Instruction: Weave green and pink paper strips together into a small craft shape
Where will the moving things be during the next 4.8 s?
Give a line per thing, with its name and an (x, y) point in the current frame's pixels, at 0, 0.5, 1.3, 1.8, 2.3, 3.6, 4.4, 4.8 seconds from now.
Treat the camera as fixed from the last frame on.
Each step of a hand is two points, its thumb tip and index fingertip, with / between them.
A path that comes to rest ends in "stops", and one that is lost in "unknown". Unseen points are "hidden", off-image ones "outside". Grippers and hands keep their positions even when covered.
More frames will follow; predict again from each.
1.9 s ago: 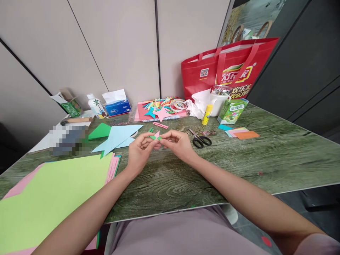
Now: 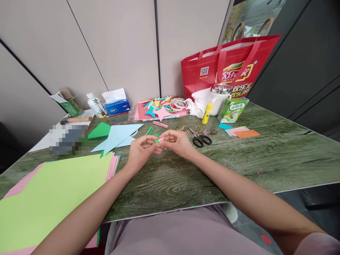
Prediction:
folded green paper strip: (157, 141) (157, 140) (153, 135) (154, 138) (154, 137) (153, 141) (153, 136) (155, 133)
folded pink paper strip: (160, 140) (161, 142) (157, 138) (164, 138) (165, 134) (158, 143) (165, 153) (165, 153)
left hand: (162, 143)/(159, 140) (162, 144)/(158, 142) (152, 148)/(158, 147) (153, 149)/(158, 145) (153, 148)/(157, 143) (153, 141)/(154, 138) (150, 143)/(155, 140) (155, 142)/(155, 141)
right hand: (159, 143)/(159, 140) (157, 144)/(159, 144) (155, 141)/(158, 148) (166, 108)/(164, 115) (172, 134)/(165, 127) (162, 138)/(157, 136) (160, 138)/(159, 136) (161, 136)/(159, 129)

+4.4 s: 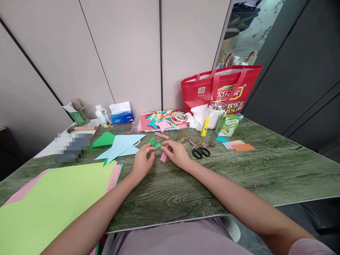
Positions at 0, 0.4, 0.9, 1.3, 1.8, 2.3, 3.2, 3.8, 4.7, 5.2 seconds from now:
left hand: (153, 153)/(158, 150) (158, 152)/(158, 150) (155, 148)/(153, 143) (156, 148)/(153, 143) (158, 150)/(156, 146) (162, 152)/(160, 147) (162, 152)/(158, 149) (163, 152)/(158, 149) (162, 151)/(158, 149) (162, 153)/(157, 152)
right hand: (163, 148)/(162, 146) (164, 146)/(162, 139) (158, 149)/(153, 149) (161, 152)/(156, 147) (159, 153)/(158, 150) (160, 149)/(164, 147) (160, 150)/(163, 148) (159, 150)/(164, 147) (158, 152)/(163, 151) (159, 153)/(167, 152)

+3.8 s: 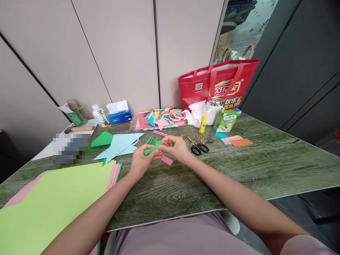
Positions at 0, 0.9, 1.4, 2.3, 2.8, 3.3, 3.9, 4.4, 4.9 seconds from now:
folded green paper strip: (154, 149) (153, 148) (152, 149) (158, 145) (159, 145) (159, 144) (159, 150) stops
left hand: (161, 149)/(156, 148) (160, 149)/(156, 147) (160, 150)/(155, 151) (153, 142)/(157, 145) (158, 149)/(157, 147) (158, 148)/(159, 149) (161, 152)/(161, 148) stops

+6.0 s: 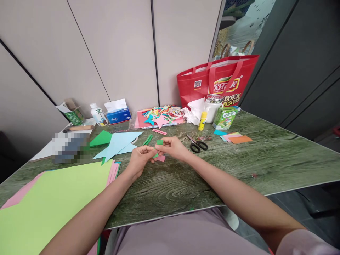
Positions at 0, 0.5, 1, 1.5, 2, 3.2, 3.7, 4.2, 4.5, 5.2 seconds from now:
folded green paper strip: (158, 148) (159, 148) (159, 148) (159, 146) (147, 145) (149, 149) (153, 147) (155, 144) stops
folded pink paper strip: (161, 158) (161, 158) (161, 158) (161, 158) (157, 154) (157, 156) (163, 145) (157, 146) (159, 145) (156, 152)
left hand: (160, 151)/(158, 153) (160, 150)/(161, 154) (162, 152)/(159, 155) (160, 148)/(157, 152) (143, 141)/(141, 141) (140, 152)/(144, 149) (150, 154)/(150, 149) (148, 152)/(151, 145) (165, 158)/(162, 143) (159, 150)/(157, 153)
right hand: (154, 148)/(159, 149) (156, 147)/(160, 149) (155, 148)/(160, 152) (156, 147)/(160, 148) (160, 153)/(153, 145) (162, 148)/(157, 149) (165, 143)/(162, 141) (163, 143)/(162, 143) (163, 144)/(160, 143) (160, 151)/(158, 153)

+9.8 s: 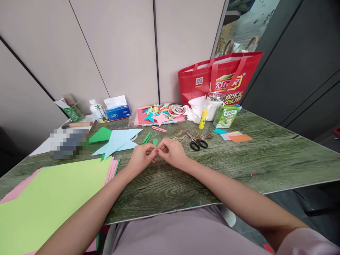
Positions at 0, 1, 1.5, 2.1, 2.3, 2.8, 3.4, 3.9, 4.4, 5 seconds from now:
folded pink paper strip: (157, 151) (160, 149) (160, 158) (159, 152) (159, 150) (155, 149) (154, 149) (155, 149) (156, 149) (164, 140)
left hand: (160, 150)/(160, 154) (156, 150)/(159, 150) (155, 161)/(156, 160) (156, 153)/(157, 154) (155, 150)/(156, 151) (155, 146)/(153, 147) (155, 145)/(153, 147) (157, 144)/(153, 148) (159, 150)/(155, 148) (147, 138)/(145, 138)
right hand: (159, 151)/(159, 151) (158, 149)/(160, 147) (158, 158)/(157, 156) (159, 153)/(158, 151) (158, 150)/(157, 148) (154, 153)/(155, 148) (153, 153)/(155, 149) (152, 154)/(155, 151) (154, 153)/(156, 148) (160, 142)/(163, 140)

